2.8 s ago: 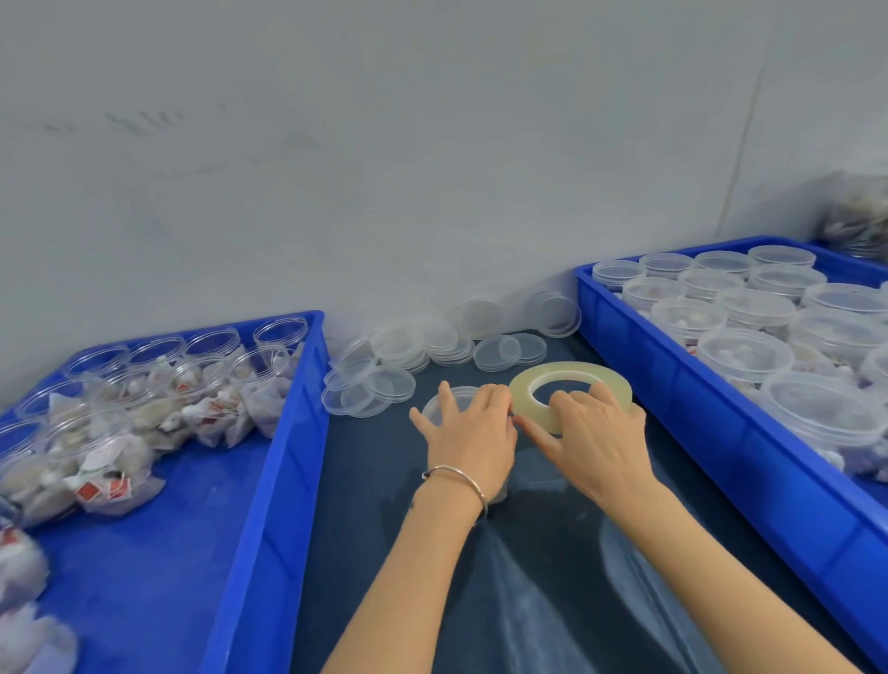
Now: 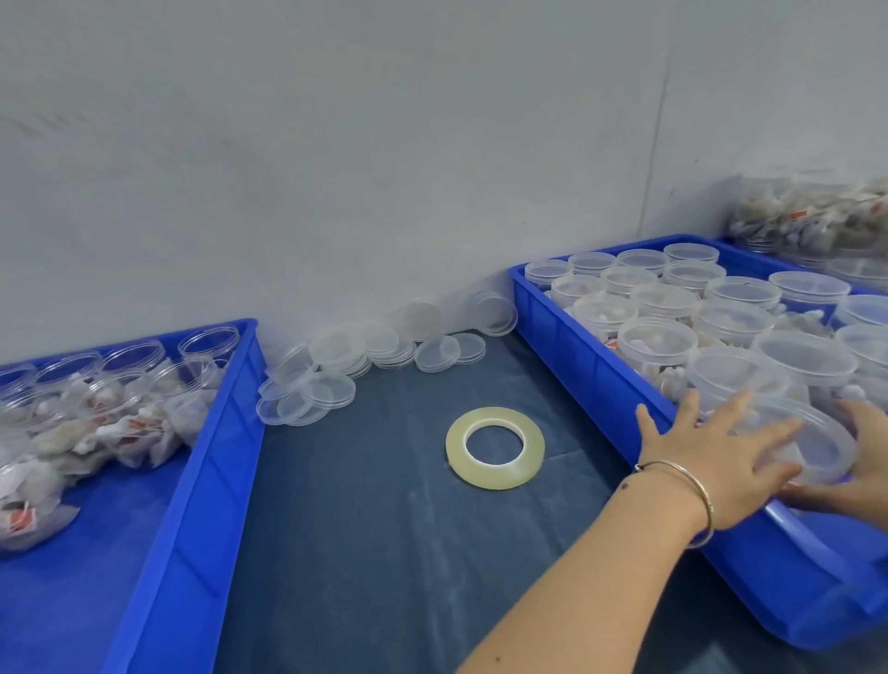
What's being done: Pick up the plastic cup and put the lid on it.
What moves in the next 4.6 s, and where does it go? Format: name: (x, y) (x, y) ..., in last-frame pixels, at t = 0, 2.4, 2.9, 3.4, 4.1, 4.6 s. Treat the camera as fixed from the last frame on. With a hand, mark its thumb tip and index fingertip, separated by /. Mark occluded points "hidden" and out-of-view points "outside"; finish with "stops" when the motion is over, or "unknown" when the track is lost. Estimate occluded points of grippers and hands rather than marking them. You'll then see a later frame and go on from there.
clear plastic cup of tea bags: hidden hidden hidden outside (342, 465) (408, 477)
right hand: (765, 505)/(813, 441) (98, 535)/(91, 479) (98, 538)/(91, 486) (94, 536)/(90, 483) (322, 545)/(349, 453) (455, 529)/(415, 467)

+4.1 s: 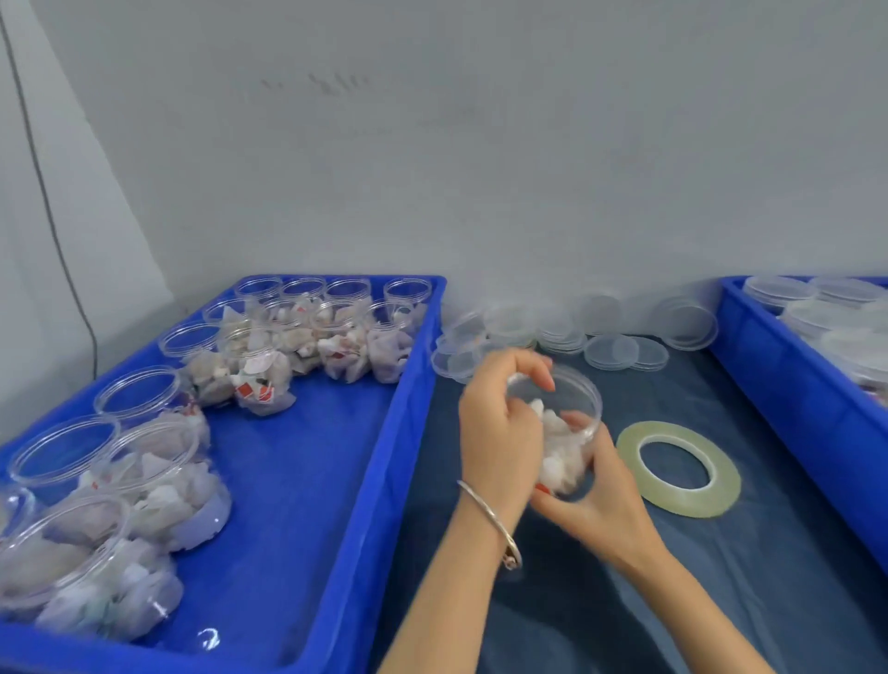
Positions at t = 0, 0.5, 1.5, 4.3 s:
clear plastic cup of tea bags: (555, 434) (594, 463) (590, 462) (598, 478)
round translucent plastic lid: (610, 352) (610, 352) (621, 385) (596, 457)
left hand: (513, 420)/(548, 395) (638, 524)/(569, 420) (623, 524)/(569, 442) (622, 539)/(580, 461)
right hand: (519, 500)/(555, 425) (630, 536)/(595, 459) (630, 354)/(638, 361) (613, 409)/(577, 391)

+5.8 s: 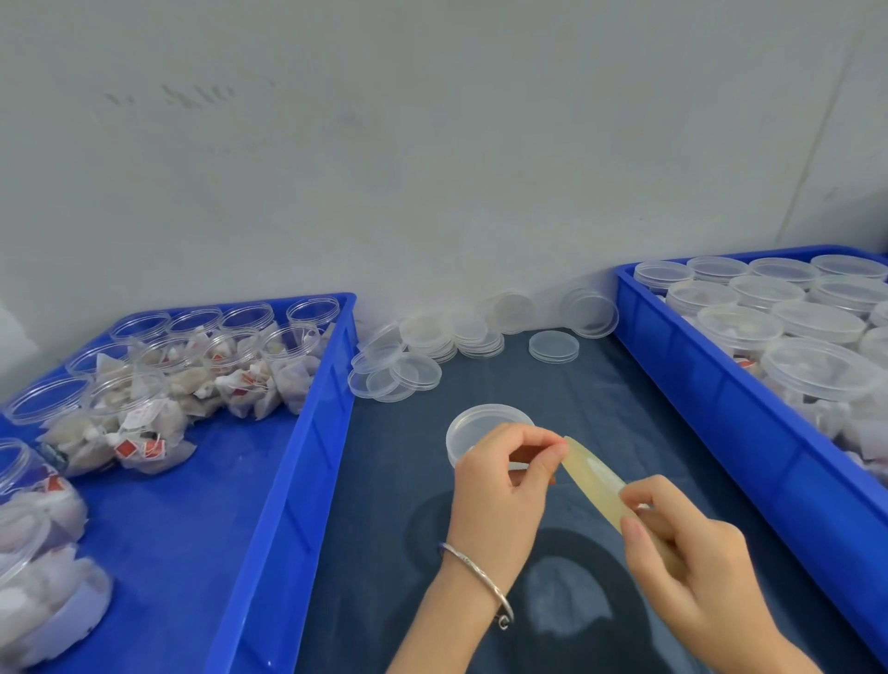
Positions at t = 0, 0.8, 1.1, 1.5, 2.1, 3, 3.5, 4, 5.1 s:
roll of clear yellowish tape: (620, 503) (627, 497) (638, 466) (660, 463) (617, 443) (619, 454) (614, 453) (589, 454) (532, 384)
clear plastic cup of tea bags: (486, 456) (486, 456) (486, 456) (486, 456) (494, 472) (498, 471) (493, 472) (497, 471) (486, 472)
left hand: (555, 442)/(571, 449) (583, 466)/(595, 486) (616, 482)/(624, 513) (514, 496)/(500, 506) (478, 493)/(472, 497) (482, 481)/(444, 455) (485, 488)/(480, 453) (536, 487)/(477, 461) (491, 495)/(466, 414)
right hand: (618, 522)/(624, 530) (640, 527)/(623, 509) (629, 484)/(609, 420) (585, 487)/(556, 434) (538, 470)/(526, 443) (539, 447)/(529, 438) (527, 447)/(524, 447) (542, 474)/(530, 382) (515, 406)/(544, 417)

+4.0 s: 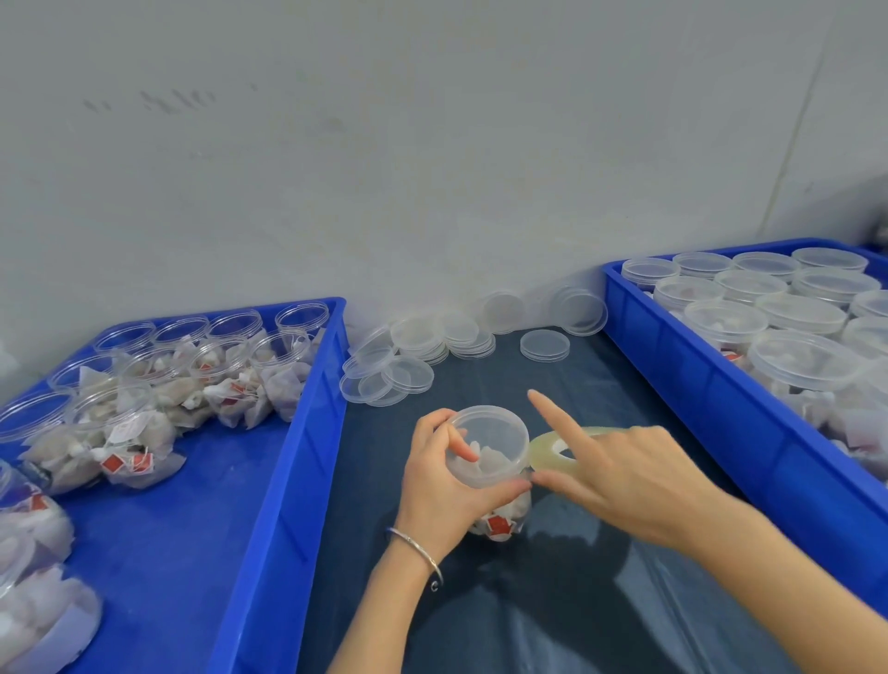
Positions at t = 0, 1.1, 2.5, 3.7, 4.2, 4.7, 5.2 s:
roll of clear yellowish tape: (583, 452) (525, 383) (533, 384) (541, 393) (518, 391) (525, 399) (526, 397)
clear plastic cup of tea bags: (493, 472) (481, 473) (473, 488) (467, 482) (463, 478) (457, 472) (454, 469)
round translucent plastic lid: (487, 441) (476, 437) (472, 449) (464, 439) (460, 433) (448, 430) (449, 431)
left hand: (531, 487)/(472, 463) (487, 496)/(460, 415) (492, 513)/(489, 404) (489, 489)/(498, 411) (525, 451)/(501, 421) (499, 435)/(469, 409) (504, 428)/(473, 407)
right hand: (537, 473)/(522, 382) (508, 406)/(537, 416) (520, 407)/(542, 405) (527, 425)/(557, 414) (503, 417)/(525, 415) (509, 422)/(529, 424) (505, 421)/(517, 418)

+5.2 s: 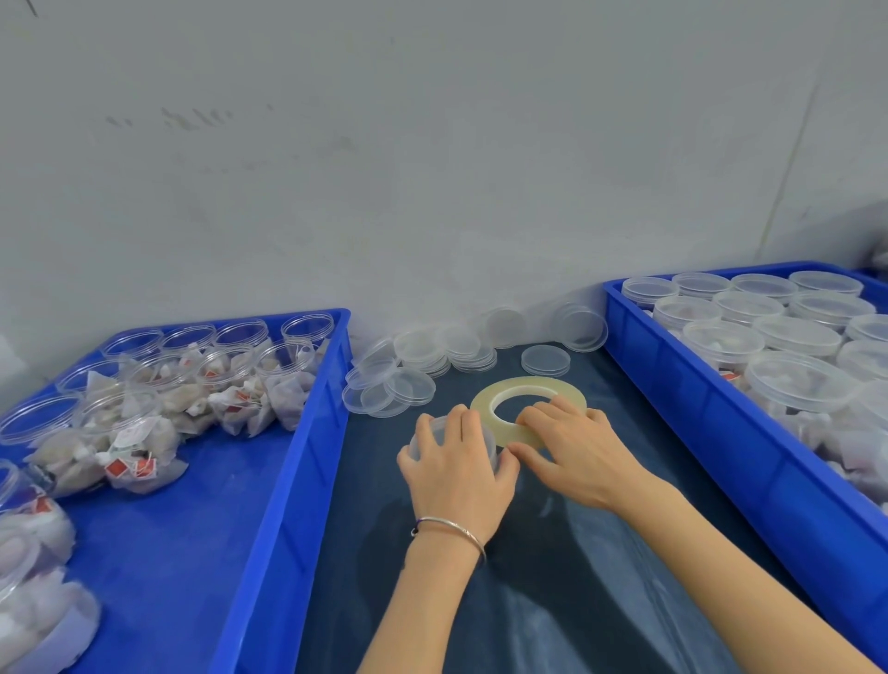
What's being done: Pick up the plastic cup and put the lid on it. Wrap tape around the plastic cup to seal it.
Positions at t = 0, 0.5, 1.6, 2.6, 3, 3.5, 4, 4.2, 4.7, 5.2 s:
roll of clear yellowish tape: (527, 411) (521, 406) (584, 467) (554, 470) stops
clear plastic cup of tea bags: (455, 481) (456, 481) (461, 444) outside outside (869, 437) (863, 440) (844, 429) (812, 426) hidden
round translucent plastic lid: (451, 443) hidden (438, 403) outside outside (876, 406) (855, 405) (837, 395) (814, 400) hidden
left hand: (504, 441)/(475, 420) (505, 453)/(480, 435) (468, 410)/(460, 385) unknown
right hand: (506, 435)/(517, 432) (505, 433)/(514, 434) (547, 479)/(554, 480) (835, 407)/outside (842, 385)/outside (819, 483)/outside (814, 425)/(817, 376) (807, 413)/(799, 361) (610, 384)/(581, 337) (259, 473)/(230, 432)

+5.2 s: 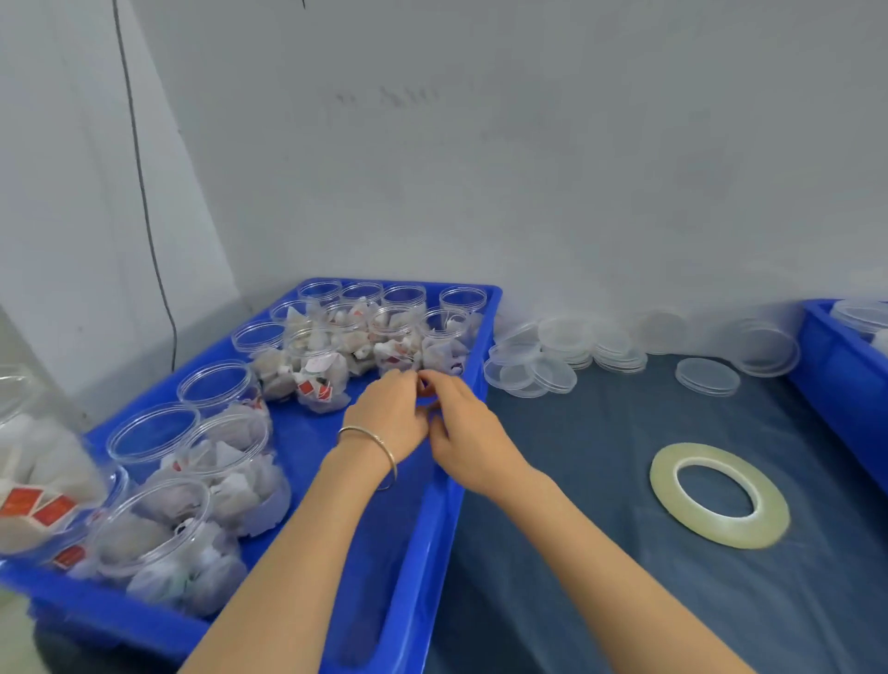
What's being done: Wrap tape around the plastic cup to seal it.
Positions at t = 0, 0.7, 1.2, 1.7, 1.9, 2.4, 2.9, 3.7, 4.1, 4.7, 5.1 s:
clear plastic cup of tea bags: (236, 472) (227, 463) (385, 382) (659, 492) (646, 513) (642, 533) (641, 534) (637, 535) (637, 536) (640, 516) (662, 517)
round translucent plastic lid: (552, 372) (552, 372) (552, 372) (552, 372) (552, 372) (552, 372) (555, 372) (526, 437) (541, 449) (614, 423) (682, 466)
left hand: (414, 404)/(418, 389) (279, 432)/(293, 386) (399, 350)/(419, 324) (703, 486)/(718, 413) (717, 580)/(623, 423) (684, 579)/(634, 481) (668, 561)/(639, 489) (676, 566)/(624, 477) (673, 564)/(622, 476) (682, 553)/(629, 470) (698, 552)/(676, 472)
right hand: (434, 418)/(413, 377) (425, 423)/(406, 397) (411, 443)/(449, 347) (607, 538)/(632, 477) (623, 596)/(650, 490) (648, 430)/(623, 402) (555, 408)/(550, 374) (557, 467)/(561, 431) (556, 475)/(551, 449) (594, 440)/(579, 402) (655, 473)/(628, 433)

